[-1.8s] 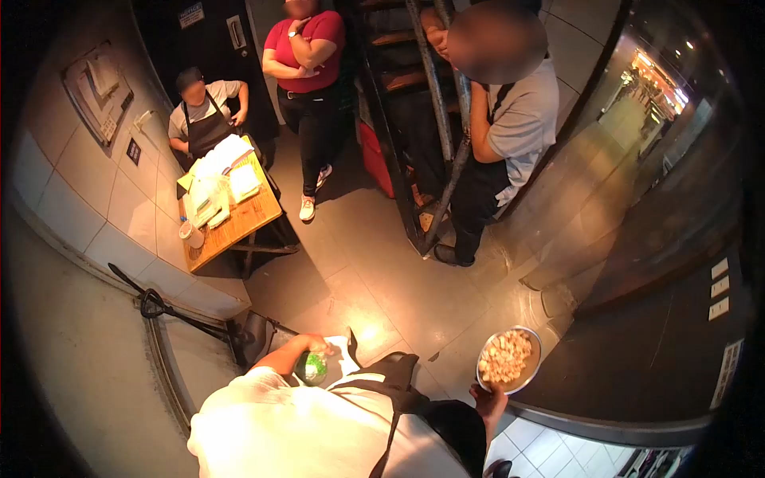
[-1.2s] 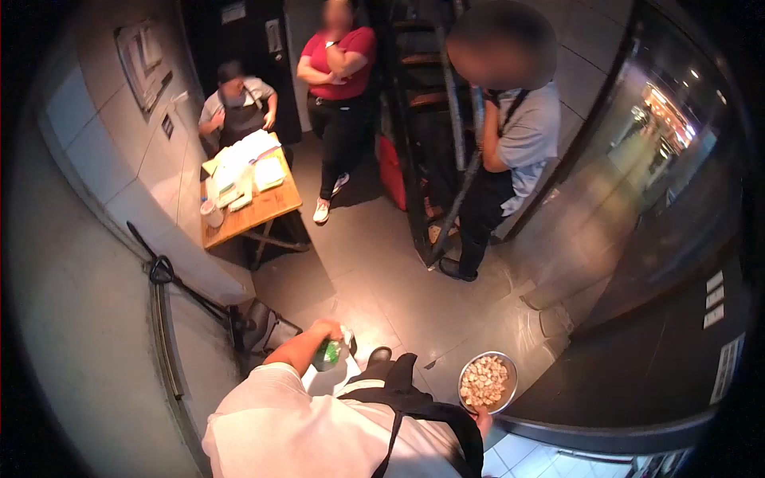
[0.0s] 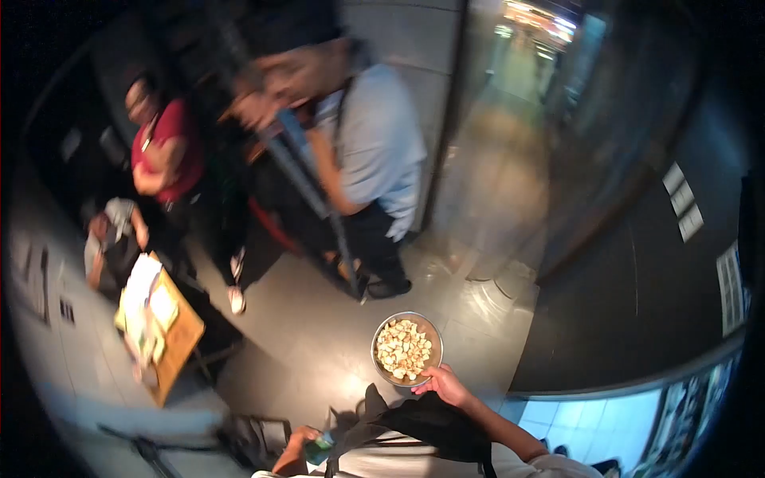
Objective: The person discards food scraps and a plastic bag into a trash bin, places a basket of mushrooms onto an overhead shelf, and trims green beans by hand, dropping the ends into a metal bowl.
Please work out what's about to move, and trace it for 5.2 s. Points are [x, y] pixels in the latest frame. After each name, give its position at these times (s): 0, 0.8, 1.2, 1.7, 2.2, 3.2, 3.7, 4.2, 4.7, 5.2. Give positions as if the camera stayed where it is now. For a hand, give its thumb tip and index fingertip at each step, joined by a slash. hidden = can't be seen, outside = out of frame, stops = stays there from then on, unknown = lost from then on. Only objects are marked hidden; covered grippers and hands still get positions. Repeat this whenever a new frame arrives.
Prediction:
stainless steel bowl: [406, 349] [522, 209] [507, 154] [516, 117] [531, 109] [519, 92] [523, 89] [499, 65] [493, 65] [488, 70]
crumpled clear and green plastic bag: [318, 448] [424, 292] [520, 162] [494, 110] [452, 114] [450, 80] [481, 88] [483, 95] stops
pile of mushroom stem scraps: [403, 349] [498, 245] [484, 197] [504, 158] [539, 141] [495, 137] [519, 144] [497, 99] [480, 102] [480, 102]
left hand: [317, 434]/[319, 433] [448, 238]/[437, 240] [539, 109]/[540, 105] [503, 69]/[489, 60] [456, 61]/[443, 58] [470, 52]/[466, 54] [493, 73]/[489, 62] [405, 105]/[398, 107] [383, 95]/[382, 99] [372, 63]/[373, 65]
right hand: [426, 372]/[416, 370] [532, 222]/[523, 225] [523, 156]/[517, 160] [524, 123]/[518, 125] [532, 115]/[528, 116] [533, 99]/[527, 103] [533, 90]/[527, 95] [505, 71]/[509, 63] [499, 70]/[502, 63] [496, 73]/[502, 69]

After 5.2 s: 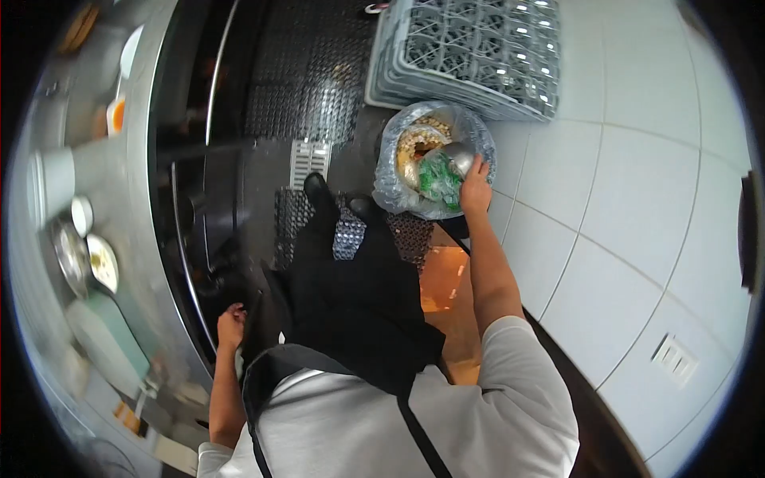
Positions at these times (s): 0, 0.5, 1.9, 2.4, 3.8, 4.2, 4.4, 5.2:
stainless steel bowl: [457, 161] [503, 216] [489, 422] [522, 433] [535, 459] [533, 448] [518, 462] [511, 447]
left hand: [241, 315]/[242, 307] [285, 207]/[284, 194] [516, 336]/[512, 333] [541, 428]/[532, 424] [541, 458]/[545, 456] [536, 448]/[537, 445] [522, 461]/[522, 459] [512, 448]/[510, 446]
right hand: [476, 180]/[490, 158] [489, 244]/[491, 230] [477, 427]/[478, 420] [515, 435]/[515, 430] outside outside outside [459, 463]/[459, 462]

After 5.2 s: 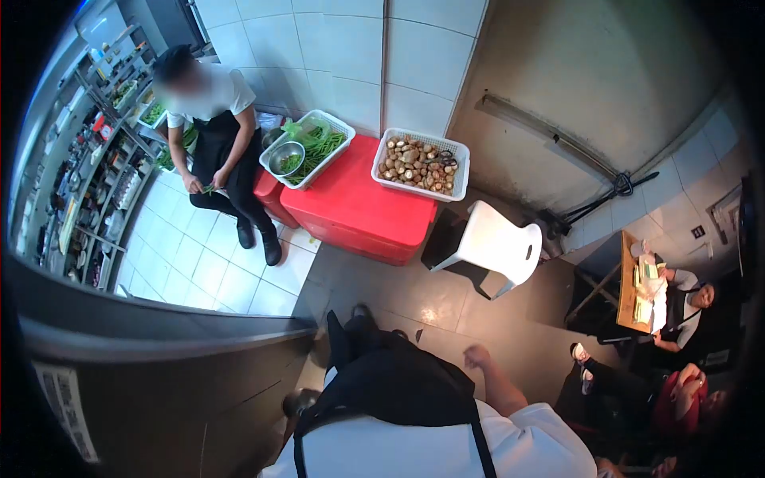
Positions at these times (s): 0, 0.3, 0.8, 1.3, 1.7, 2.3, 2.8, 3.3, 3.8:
stainless steel bowl: [301, 403] [294, 372] [304, 391] [390, 397] [311, 343] [201, 239] [179, 160] [147, 137] [140, 179]
white basket of mushrooms: [421, 165] [421, 165] [420, 167] [420, 175] [400, 169] [271, 157] [256, 133] [232, 125] [182, 96]
left hand: [298, 401]/[303, 397] [290, 376]/[296, 373] [308, 411]/[311, 405] [402, 406]/[395, 404] [315, 352]/[318, 349] [201, 260]/[196, 260] [190, 154]/[186, 175] [145, 141]/[140, 156] [138, 184]/[135, 190]
right hand: [463, 353]/[463, 355] [460, 245]/[469, 234] [458, 176]/[452, 178] [458, 196]/[454, 191] [453, 192]/[446, 185] [318, 156]/[314, 150] [314, 107]/[307, 113] [268, 107]/[265, 110] [199, 82]/[201, 83]

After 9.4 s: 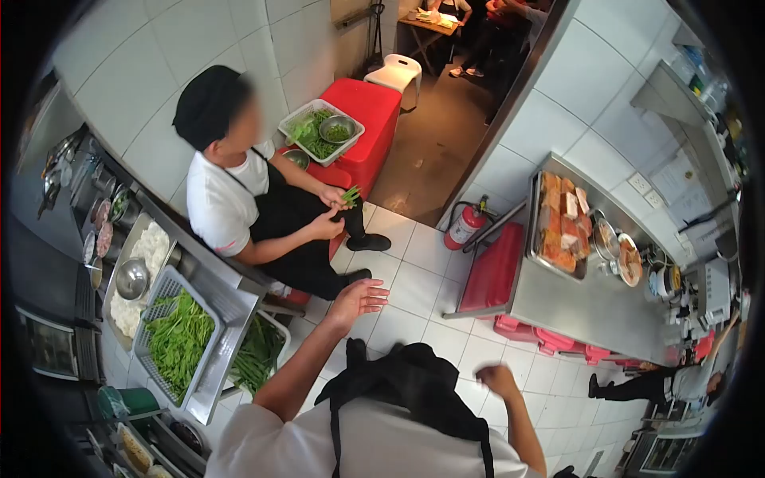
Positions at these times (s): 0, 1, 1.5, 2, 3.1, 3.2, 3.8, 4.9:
left hand: [365, 280]/[382, 285] [430, 118]/[433, 125] [434, 71]/[436, 77] [456, 66]/[454, 70] [469, 66]/[470, 70] [465, 67]/[465, 71] [456, 71]/[455, 74] [382, 74]/[380, 78]
right hand: [479, 375]/[476, 377] [500, 202]/[495, 206] [473, 140]/[469, 144] [473, 108]/[469, 110] [411, 45]/[411, 45] [401, 49]/[399, 48] [395, 32]/[397, 36] [372, 32]/[373, 32]

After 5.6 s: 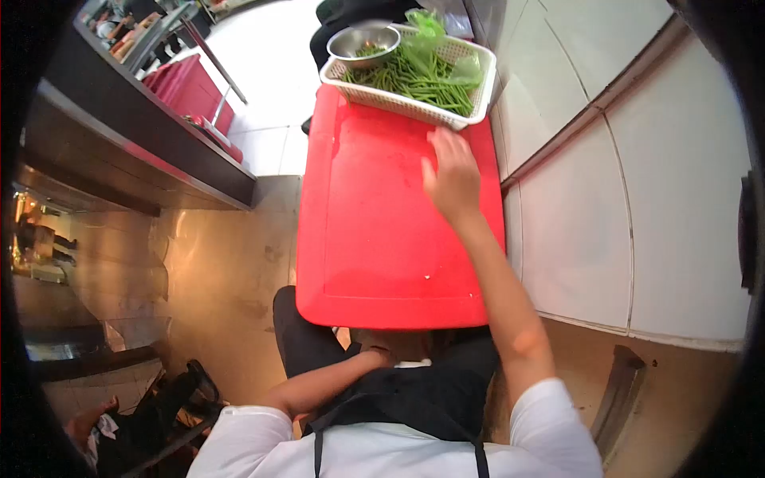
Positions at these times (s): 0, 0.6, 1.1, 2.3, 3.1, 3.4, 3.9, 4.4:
white basket of green beans: [409, 75] [403, 100] [417, 216] [420, 311] stops
green plastic bag of beans: [436, 50] [436, 50] [436, 50] [449, 165] [452, 136] [463, 113] [385, 210] [365, 286]
left hand: [397, 362]/[393, 360] [389, 359]/[385, 351] [381, 379]/[381, 372] [417, 248]/[427, 223] [443, 111]/[441, 102] [459, 59]/[451, 44] [227, 459]/[223, 426] [307, 324]/[314, 321]
right hand: [430, 163]/[436, 144] [433, 159]/[427, 153] [457, 293]/[448, 286] [476, 205]/[493, 180] [541, 171]/[535, 160] [575, 167]/[573, 152] [522, 347]/[521, 329] [415, 306]/[413, 298]

